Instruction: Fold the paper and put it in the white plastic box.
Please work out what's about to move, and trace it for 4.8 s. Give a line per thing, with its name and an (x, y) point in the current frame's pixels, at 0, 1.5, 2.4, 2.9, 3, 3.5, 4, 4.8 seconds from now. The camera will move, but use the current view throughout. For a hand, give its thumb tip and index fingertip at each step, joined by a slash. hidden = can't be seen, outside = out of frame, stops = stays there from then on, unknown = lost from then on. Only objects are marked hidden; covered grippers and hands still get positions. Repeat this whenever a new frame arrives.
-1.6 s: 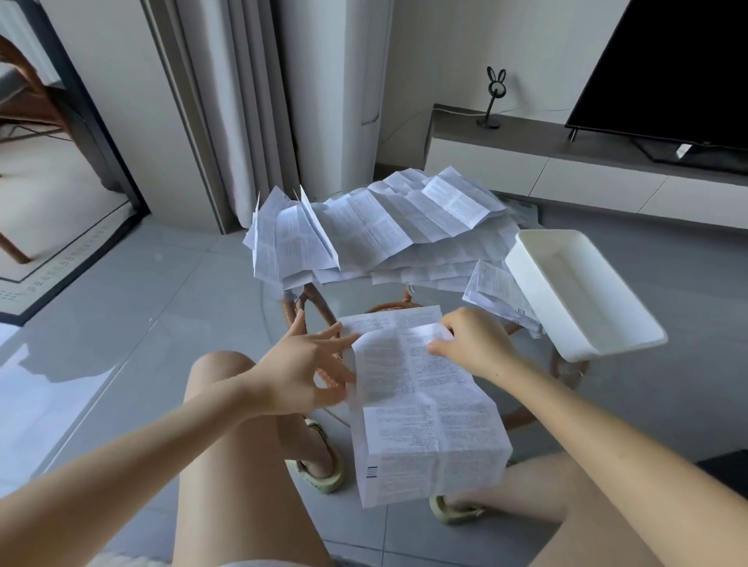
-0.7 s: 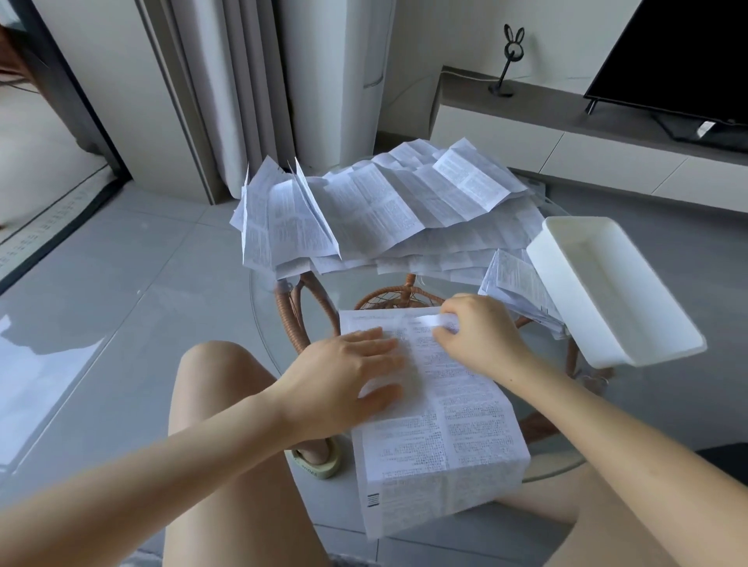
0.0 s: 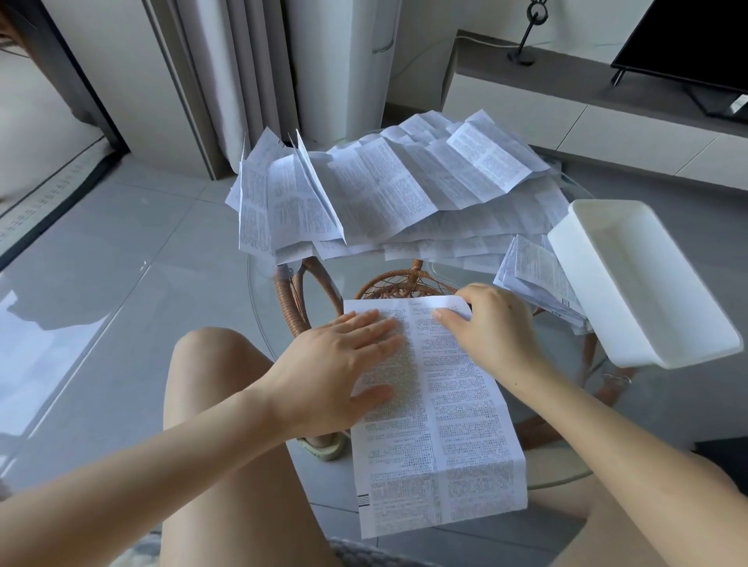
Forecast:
printed paper leaflet: (435, 412) (443, 390) (445, 320) (444, 320) (447, 319) (445, 320) (449, 323) (446, 356)
left hand: (390, 385)/(394, 337) (395, 372)/(393, 335) (428, 384)/(458, 338) (426, 426)/(468, 339) (426, 427)/(468, 340) (426, 429)/(469, 341) (428, 429)/(469, 342) (442, 398)/(468, 378)
right hand: (434, 302)/(462, 313) (460, 287)/(465, 297) (473, 233)/(482, 247) (477, 232)/(478, 249) (482, 232)/(491, 234) (488, 422)/(474, 401) (553, 419)/(532, 402) (473, 503)/(481, 420)

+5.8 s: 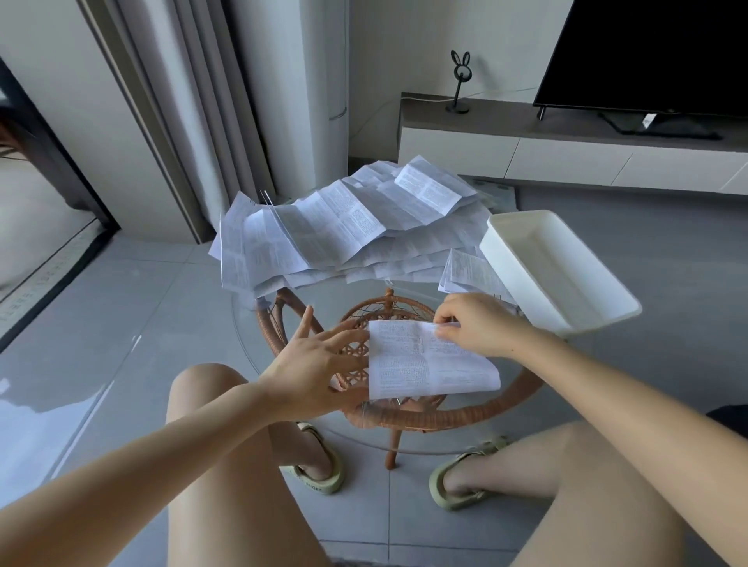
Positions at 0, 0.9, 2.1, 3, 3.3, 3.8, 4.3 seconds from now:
printed paper leaflet: (430, 360) (435, 361) (432, 356) (433, 365) (442, 383) (413, 399) (412, 389)
left hand: (369, 389)/(373, 372) (417, 377)/(422, 367) (418, 385)/(424, 364) (383, 394)/(410, 385) (422, 426)/(426, 376) (395, 438)/(413, 417) (380, 399)/(365, 415)
right hand: (436, 324)/(442, 333) (435, 316)/(435, 323) (467, 392)/(457, 374) (489, 401)/(468, 373) (479, 485)/(446, 423) (454, 447)/(421, 428) (431, 383)/(438, 381)

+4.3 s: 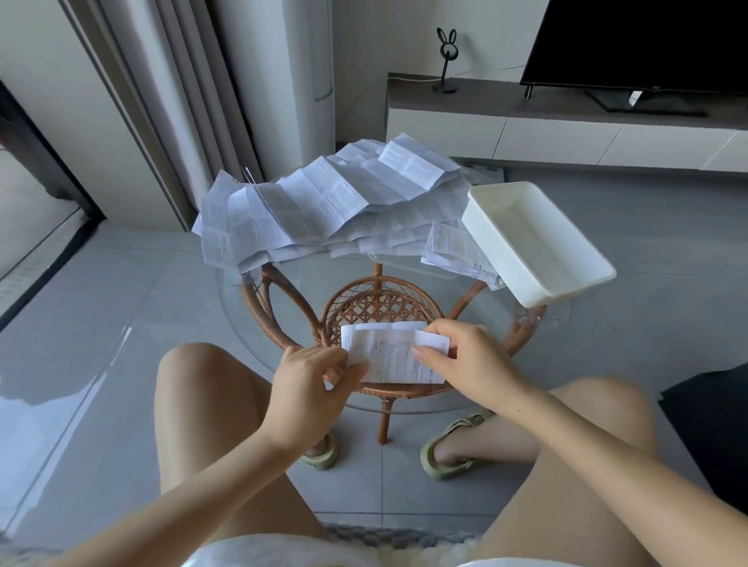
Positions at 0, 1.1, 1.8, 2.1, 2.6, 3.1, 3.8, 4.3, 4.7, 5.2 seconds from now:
printed paper leaflet: (394, 353) (381, 346) (382, 343) (380, 344) (387, 346) (386, 345) (379, 345) (397, 351) (458, 260) (465, 248)
white plastic box: (536, 242) (536, 242) (536, 242) (536, 242) (536, 242) (536, 242) (536, 242) (536, 242) (540, 238) (544, 229)
left hand: (362, 363)/(349, 380) (351, 359)/(338, 344) (348, 353)/(350, 346) (346, 359)/(345, 355) (341, 381)/(381, 338) (346, 367)/(374, 300) (350, 370)/(382, 345) (355, 357)/(366, 354) (441, 238)/(432, 235) (429, 233)/(432, 232)
right hand: (413, 348)/(419, 345) (396, 329)/(423, 338) (400, 323)/(421, 331) (397, 325)/(424, 328) (399, 323)/(424, 329) (390, 362)/(418, 319) (375, 396)/(392, 349) (486, 286)/(501, 267) (513, 265)/(524, 277) (540, 253)/(554, 251)

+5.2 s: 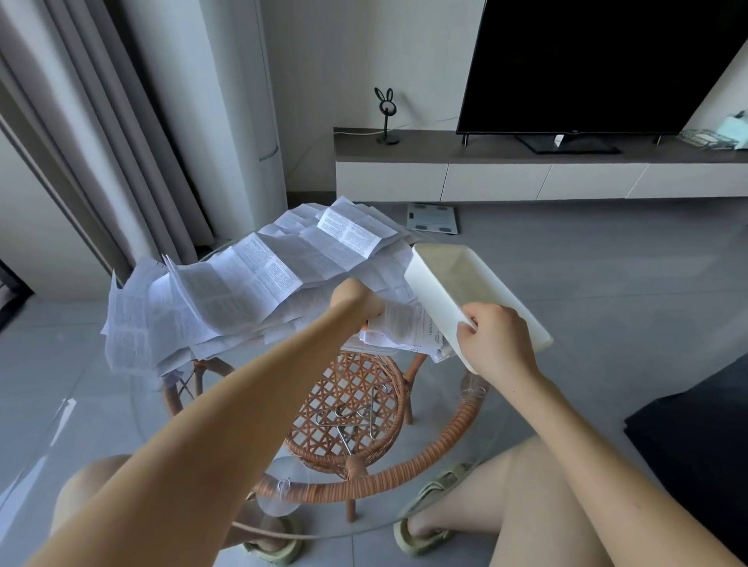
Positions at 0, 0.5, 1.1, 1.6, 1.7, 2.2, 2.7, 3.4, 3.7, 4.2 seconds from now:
printed paper leaflet: (401, 323) (380, 321) stops
printed paper leaflet: (284, 264) (284, 264) (273, 255) (282, 222) (299, 241) (347, 329) (322, 471) (324, 456) (299, 447) (290, 434)
white plastic box: (473, 302) (457, 310) (450, 324) stops
left hand: (367, 306)/(367, 307) (330, 277)/(324, 276) (228, 219)/(238, 226) (174, 189)/(191, 190) (196, 209)/(213, 205) (202, 311)/(233, 318) (263, 430)/(267, 395) (256, 491)/(273, 442) (231, 402)/(239, 402) (255, 400)/(247, 383)
right hand: (473, 326)/(483, 329) (405, 330)/(432, 342) (359, 278)/(370, 256) (388, 175)/(467, 88) (389, 208)/(422, 112) (419, 323)/(396, 315) (360, 455)/(328, 478) (288, 390)/(294, 384) (291, 389)/(283, 365) (290, 347)/(325, 341)

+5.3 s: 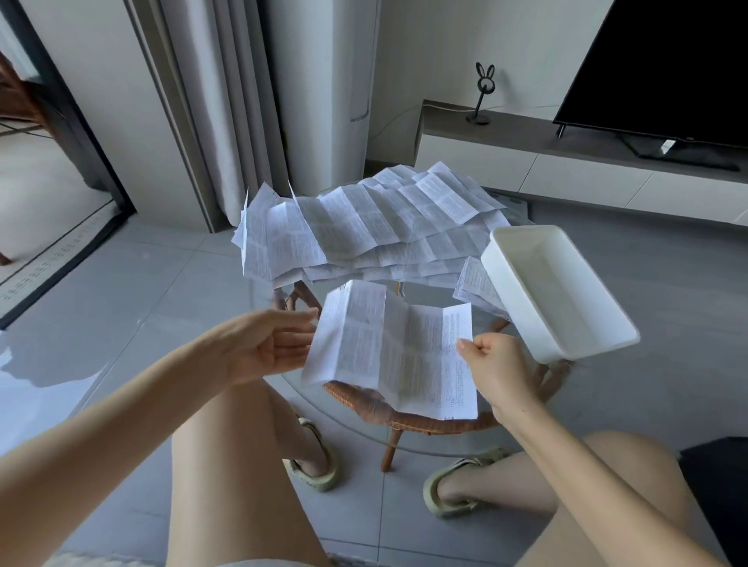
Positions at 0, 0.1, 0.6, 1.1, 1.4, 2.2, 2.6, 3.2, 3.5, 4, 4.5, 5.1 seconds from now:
printed paper leaflet: (395, 351) (394, 355) (389, 364) (397, 372) (396, 370) (411, 382) (392, 365) (394, 367) (389, 369) (403, 340) (398, 337) (397, 334)
left hand: (320, 323)/(325, 334) (334, 338)/(341, 351) (329, 338)/(311, 341) (317, 355)/(343, 333) (382, 351)/(356, 335) (440, 280)/(414, 305) (400, 269)/(378, 296) (387, 275)/(364, 292) (367, 268)/(365, 289) (408, 347)/(418, 331) (404, 400)/(432, 391) (405, 408)/(436, 404)
right hand: (459, 338)/(483, 363) (456, 344)/(479, 369) (468, 365)/(486, 394) (471, 367)/(488, 398) (465, 371)/(478, 392) (450, 313)/(472, 328) (465, 323)/(472, 330) (460, 321)/(465, 319) (455, 317)/(461, 320) (439, 259)/(444, 265) (427, 261)/(428, 269) (449, 319)/(452, 306)

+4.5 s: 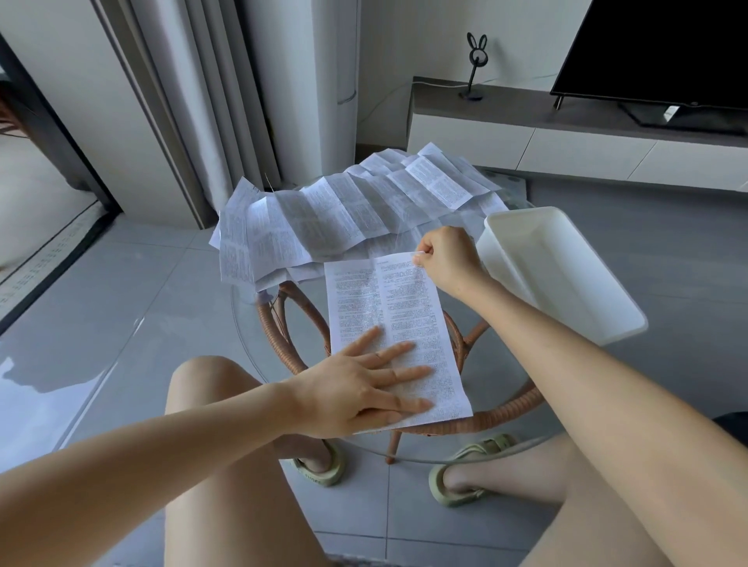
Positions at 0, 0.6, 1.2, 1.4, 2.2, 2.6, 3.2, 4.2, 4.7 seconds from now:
printed paper leaflet: (393, 337) (391, 334) (391, 334) (393, 334) (390, 337) (391, 340) (415, 375) (413, 362) (420, 365)
left hand: (400, 405)/(430, 393) (402, 413)/(435, 406) (403, 414)/(428, 367) (404, 415)/(437, 389) (392, 431)/(430, 398) (361, 446)/(405, 400) (373, 375)/(377, 362) (329, 407)/(350, 406) (413, 381)/(426, 363)
right hand: (420, 253)/(422, 262) (445, 317)/(448, 302) (434, 406)/(461, 373) (461, 411)/(468, 373) (436, 440)/(420, 419) (457, 432)/(453, 409) (471, 448)/(470, 474) (423, 327)/(428, 331) (425, 324)/(428, 327)

